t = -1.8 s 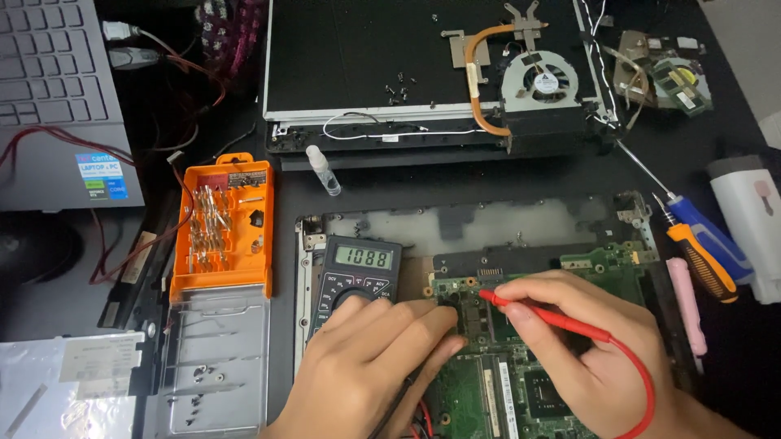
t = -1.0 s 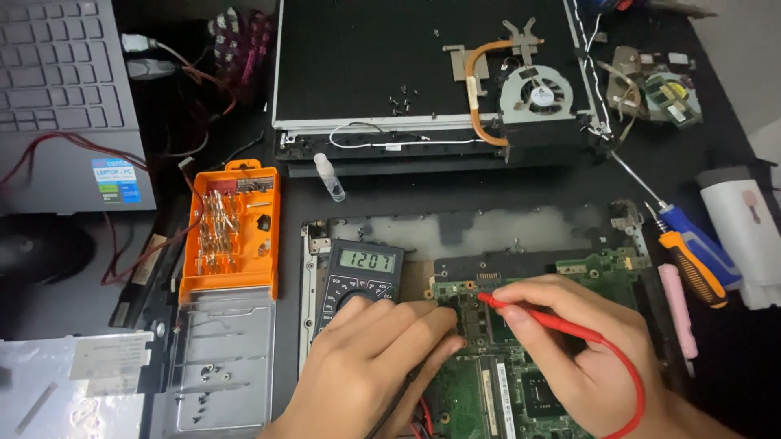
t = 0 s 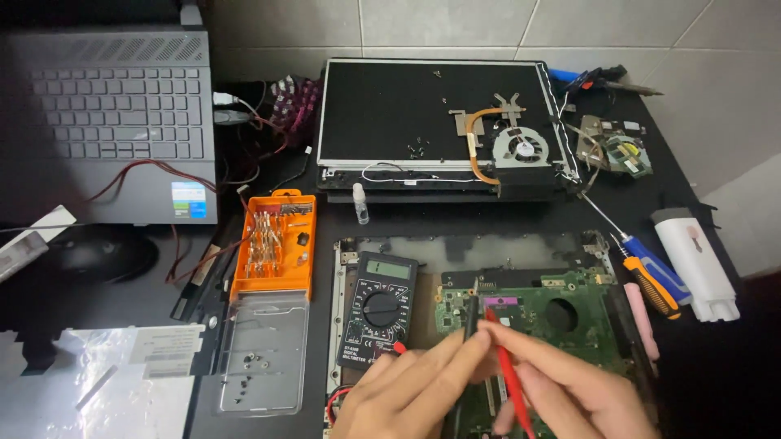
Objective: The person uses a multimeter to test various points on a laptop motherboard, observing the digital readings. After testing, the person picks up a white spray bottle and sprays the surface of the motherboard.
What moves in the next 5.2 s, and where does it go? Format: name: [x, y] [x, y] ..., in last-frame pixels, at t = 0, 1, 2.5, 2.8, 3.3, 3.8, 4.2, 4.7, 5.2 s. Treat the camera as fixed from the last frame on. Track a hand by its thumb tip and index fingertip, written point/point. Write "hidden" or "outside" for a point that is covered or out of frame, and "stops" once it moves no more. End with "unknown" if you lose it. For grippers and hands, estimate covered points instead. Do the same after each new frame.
black digital multimeter: [379, 310] [382, 311] [546, 167] outside [623, 99] [597, 107] [591, 109] stops
red test probe: [508, 370] [476, 292] [647, 200] hidden hidden hidden hidden hidden hidden
black test probe: [470, 327] [453, 293] [623, 157] outside hidden hidden hidden hidden hidden
left hand: [463, 388]/[481, 332] [436, 354]/[386, 269] [613, 245]/[506, 55] [452, 246]/[410, 133] [390, 237]/[381, 186] [384, 242]/[383, 205] [391, 251]/[398, 222] [403, 272]/[413, 252] [432, 392]/[433, 353]
right hand: [522, 369]/[483, 324] [470, 318]/[448, 274] [596, 163]/[581, 200] outside [652, 93]/[640, 110] [624, 104]/[642, 127] [619, 100]/[643, 136] [678, 115]/[665, 106] [670, 344]/[652, 314]

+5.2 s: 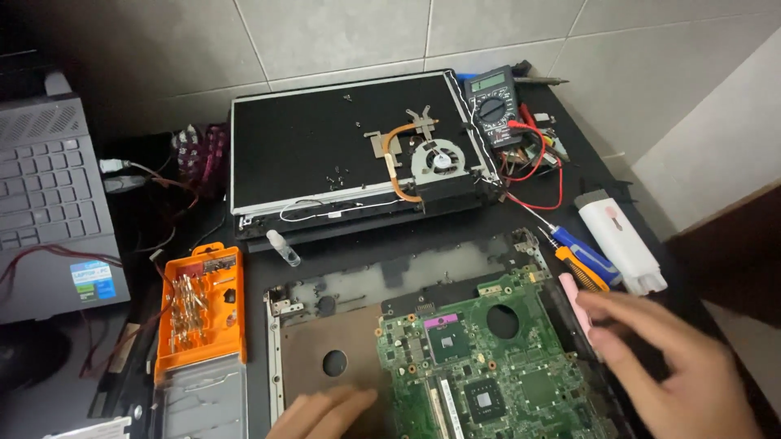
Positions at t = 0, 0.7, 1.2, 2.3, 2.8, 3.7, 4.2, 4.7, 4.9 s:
green laptop motherboard: [488, 382] [488, 382] [488, 382] [484, 386] [480, 381] [493, 385] [458, 350] [423, 330] [420, 326]
left hand: [384, 434]/[382, 389] outside/[400, 384] outside/[402, 387] [398, 429]/[384, 369] [412, 405]/[397, 362] [395, 391]/[379, 357] [406, 383]/[399, 358] [392, 342]/[383, 326] [381, 345]/[375, 333]
right hand: [599, 334]/[579, 306] [569, 379]/[565, 339] [561, 382]/[557, 340] [630, 252]/[644, 228] [557, 349]/[568, 315] [569, 342]/[570, 329] [586, 292]/[581, 272] [628, 241]/[620, 229] [632, 248]/[624, 237]

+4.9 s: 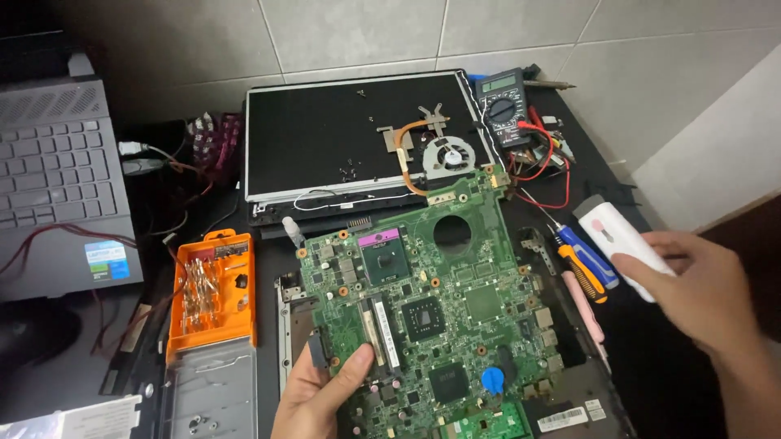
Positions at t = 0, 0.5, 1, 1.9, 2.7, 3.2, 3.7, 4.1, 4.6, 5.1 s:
green laptop motherboard: [432, 312] [433, 316] [432, 317] [404, 301] [406, 302] [412, 300] [405, 300] [422, 302] [433, 323] [433, 323]
white cleaning brush with pink slider: [624, 245] [565, 286] [577, 244] [449, 394] [426, 398] [446, 371] [435, 357] [425, 343] [428, 265] [429, 236]
left hand: [394, 329]/[387, 318] [396, 320]/[389, 317] [381, 316]/[375, 321] [361, 298]/[357, 319] [340, 301]/[338, 335] [330, 387]/[335, 357] [308, 311]/[331, 278] [307, 348]/[337, 306] [318, 348]/[344, 307] [324, 350]/[355, 304]
right hand: [636, 247]/[628, 236] [590, 287]/[576, 271] [560, 277]/[546, 267] [525, 412]/[514, 405] outside outside/[407, 416] unknown

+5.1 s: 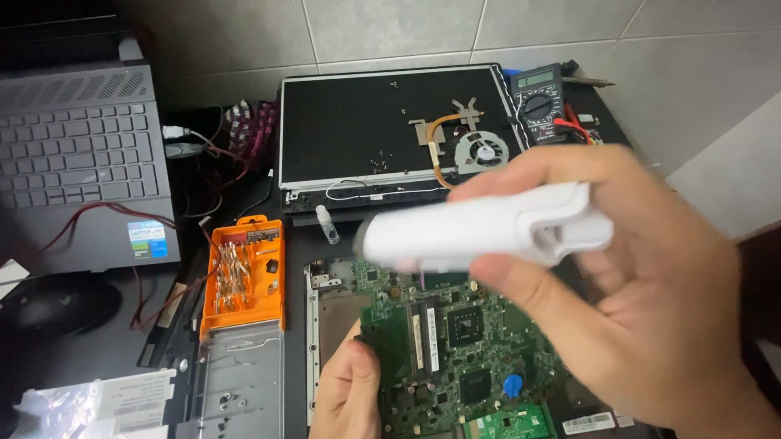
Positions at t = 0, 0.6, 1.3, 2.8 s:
green laptop motherboard: [466, 318] [450, 300] [436, 292] [401, 277]
white cleaning brush with pink slider: [482, 229] [469, 334] [502, 342] [623, 374]
left hand: [358, 338]/[385, 295] [308, 326]/[355, 303] [309, 345]/[335, 298] [281, 340]/[264, 321]
right hand: [473, 262]/[480, 204] [509, 352]/[481, 320] [544, 373]/[529, 351] [595, 416]/[616, 350]

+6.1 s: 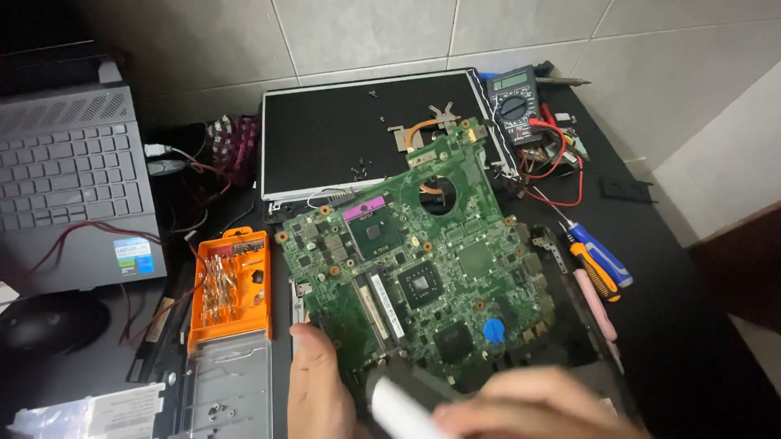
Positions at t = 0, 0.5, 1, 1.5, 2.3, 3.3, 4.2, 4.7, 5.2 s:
green laptop motherboard: [422, 278] [361, 277] [309, 275] [328, 281] [419, 262] [424, 126] [424, 134] stops
white cleaning brush with pink slider: hidden [576, 410] [560, 333] [526, 349] hidden [518, 344] [518, 344] [530, 344] [475, 318]
left hand: [326, 306]/[291, 275] [260, 330]/[261, 301] [216, 336]/[216, 319] [243, 312]/[241, 307] [327, 256]/[320, 242] [358, 129]/[347, 118] [320, 165]/[319, 142] [381, 339]/[396, 325] [376, 339]/[387, 324]

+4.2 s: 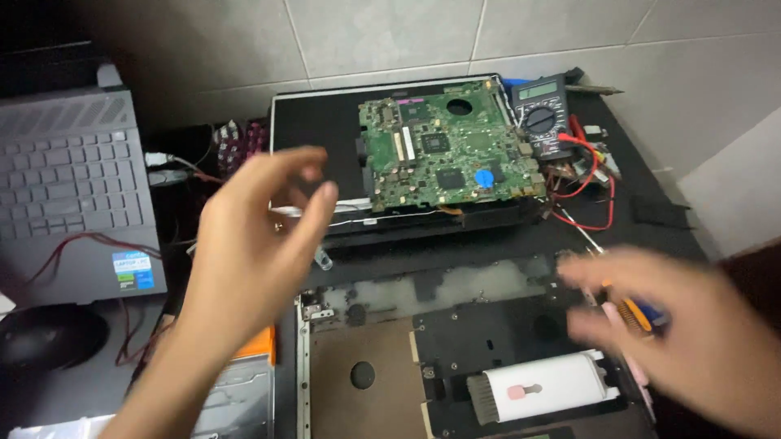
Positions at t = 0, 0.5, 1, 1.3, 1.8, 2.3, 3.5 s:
white cleaning brush with pink slider: [539, 385] [553, 388] [496, 364] [513, 419] [498, 430] [551, 412] [649, 413]
left hand: [329, 193]/[329, 164] [391, 386]/[407, 368] [385, 380]/[398, 361] [383, 379]/[396, 361] [385, 380]/[397, 362] [390, 379]/[403, 360] [393, 379]/[404, 364]
right hand: [576, 328]/[560, 266] [570, 423]/[547, 354] [497, 401]/[493, 341] outside/[485, 388] outside/[475, 406] outside/[531, 391] outside/[630, 375]

